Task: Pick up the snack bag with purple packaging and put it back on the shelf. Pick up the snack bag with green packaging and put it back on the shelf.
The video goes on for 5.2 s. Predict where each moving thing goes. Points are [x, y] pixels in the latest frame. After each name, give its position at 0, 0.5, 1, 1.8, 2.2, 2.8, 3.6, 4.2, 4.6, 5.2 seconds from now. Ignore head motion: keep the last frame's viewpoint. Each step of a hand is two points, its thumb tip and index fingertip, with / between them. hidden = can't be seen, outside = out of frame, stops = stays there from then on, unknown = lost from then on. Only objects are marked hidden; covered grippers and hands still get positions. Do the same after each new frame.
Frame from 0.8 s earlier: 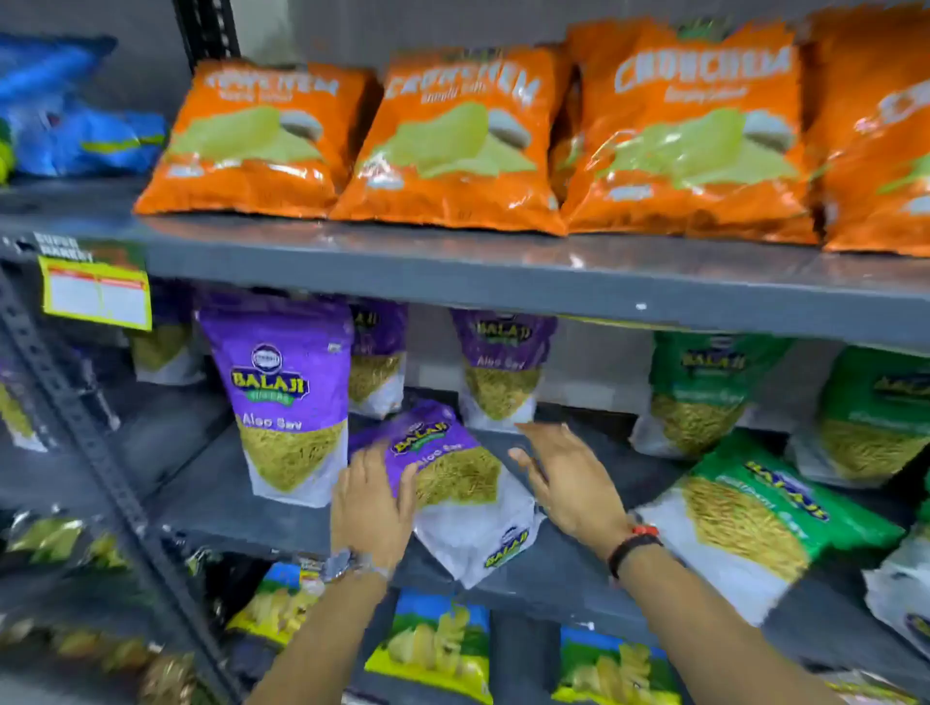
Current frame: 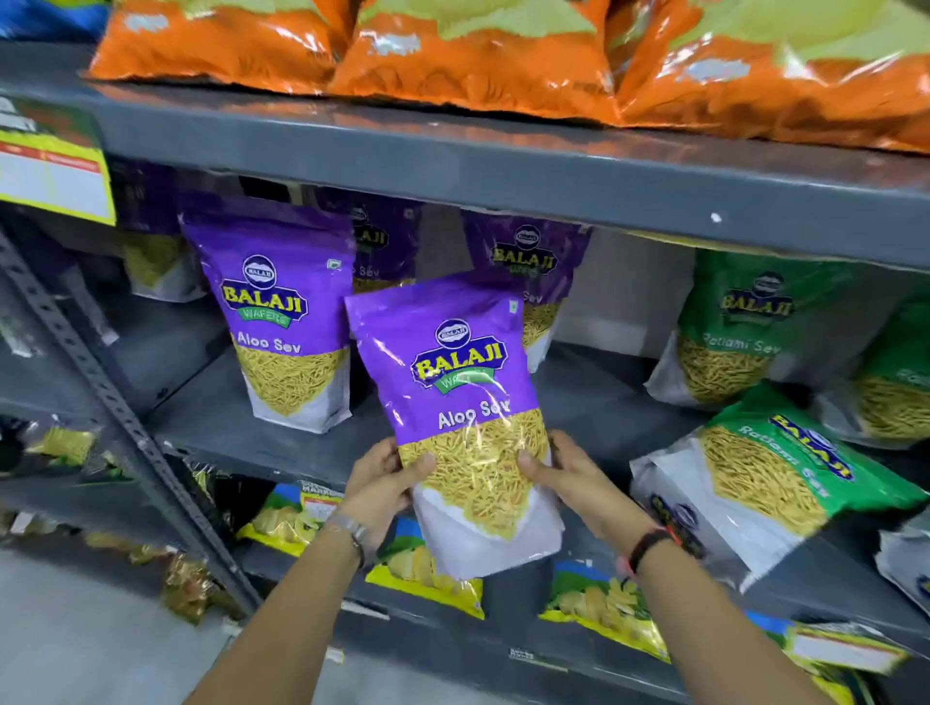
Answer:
purple Balaji Aloo Sev bag: [462, 422] [490, 389] [470, 356] [452, 354] stops
green Balaji Ratlami Sev bag: [763, 483] [763, 483] [763, 483] [760, 484] [786, 498] [843, 467] [763, 399] stops
green Balaji Ratlami Sev bag: [908, 560] [908, 560] [908, 560] [908, 560] [908, 560] [908, 560] [908, 560] outside outside outside
left hand: [434, 462]/[433, 445] [452, 453]/[437, 412] [437, 399]/[430, 363] [731, 443]/[686, 456] [731, 502]/[692, 490] [753, 572]/[740, 485] [840, 553]/[827, 559] outside outside outside
right hand: [512, 456]/[518, 443] [531, 470]/[548, 439] [506, 418]/[521, 385] [775, 492]/[776, 519] [781, 535]/[779, 534] [840, 584]/[869, 527] outside outside outside outside

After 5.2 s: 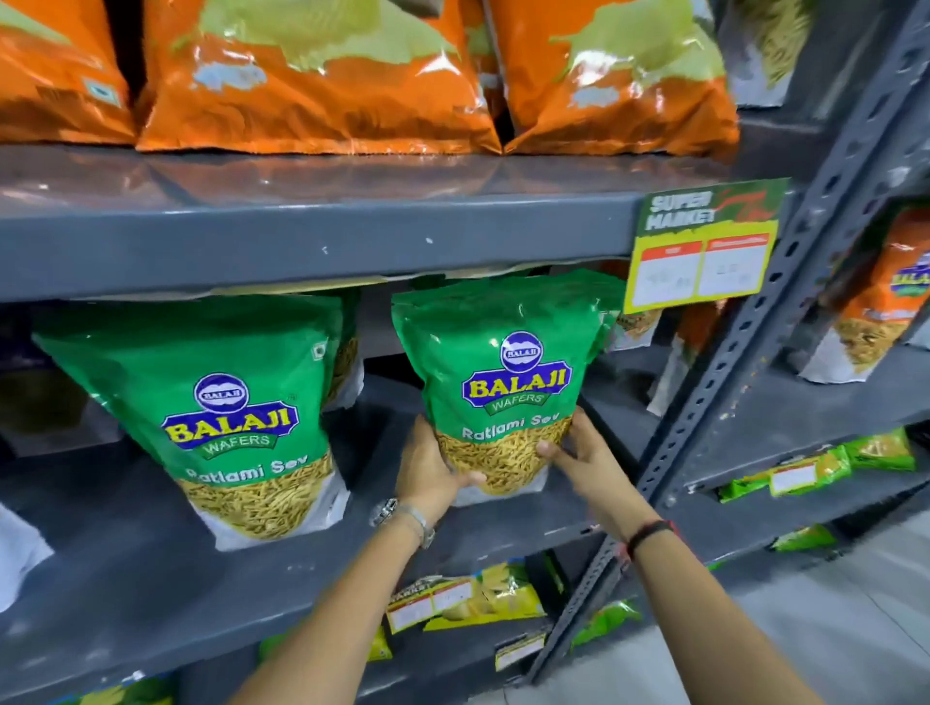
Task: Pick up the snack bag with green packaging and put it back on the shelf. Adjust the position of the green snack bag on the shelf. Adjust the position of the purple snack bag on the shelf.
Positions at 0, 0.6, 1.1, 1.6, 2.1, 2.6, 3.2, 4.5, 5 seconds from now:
green Balaji Ratlami Sev bag: [509, 390] [530, 393] [532, 388] [530, 386] [527, 385] [525, 383] [542, 382] stops
left hand: [486, 475]/[444, 419] [508, 503]/[473, 461] [511, 497]/[471, 469] [505, 497]/[472, 470] [501, 498]/[471, 475] [497, 498]/[470, 476] [261, 556]/[181, 552] [224, 562]/[185, 531] outside
right hand: [534, 448]/[538, 410] [545, 486]/[556, 433] [542, 488]/[556, 441] [534, 488]/[554, 442] [533, 486]/[553, 444] [533, 484]/[554, 444] [370, 524]/[394, 476] [344, 512]/[370, 480] outside/[72, 522]

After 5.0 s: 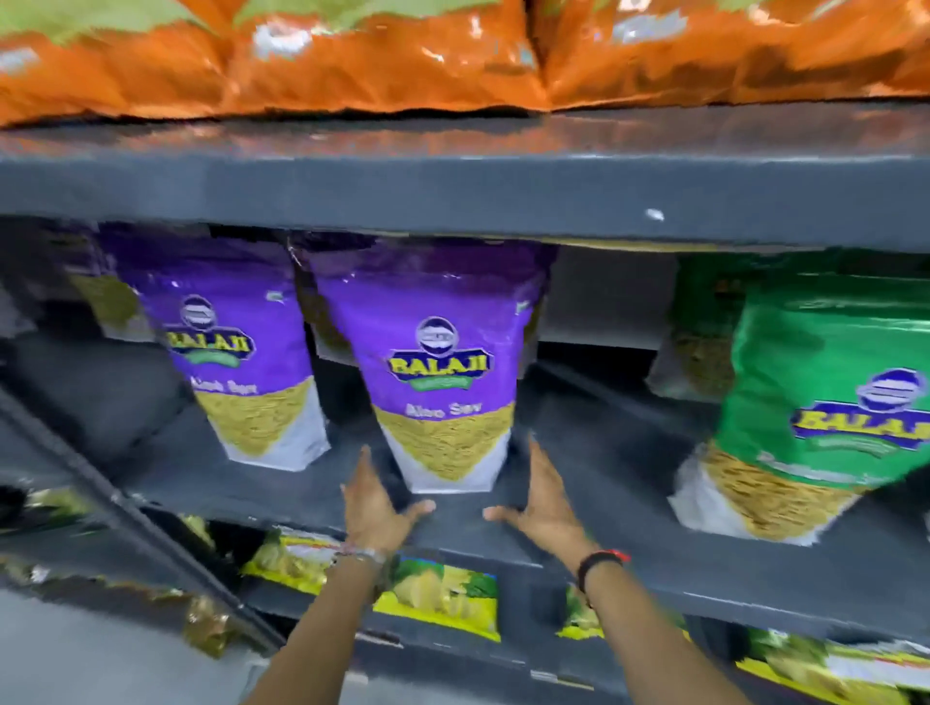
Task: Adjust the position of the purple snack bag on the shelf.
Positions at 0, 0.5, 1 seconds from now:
purple Balaji Aloo Sev bag: [439, 371] [462, 377] [460, 375]
left hand: [452, 502]/[373, 454] [440, 490]/[412, 438] [427, 486]/[410, 457]
right hand: [467, 516]/[523, 439] [473, 496]/[510, 461] [464, 490]/[506, 455]

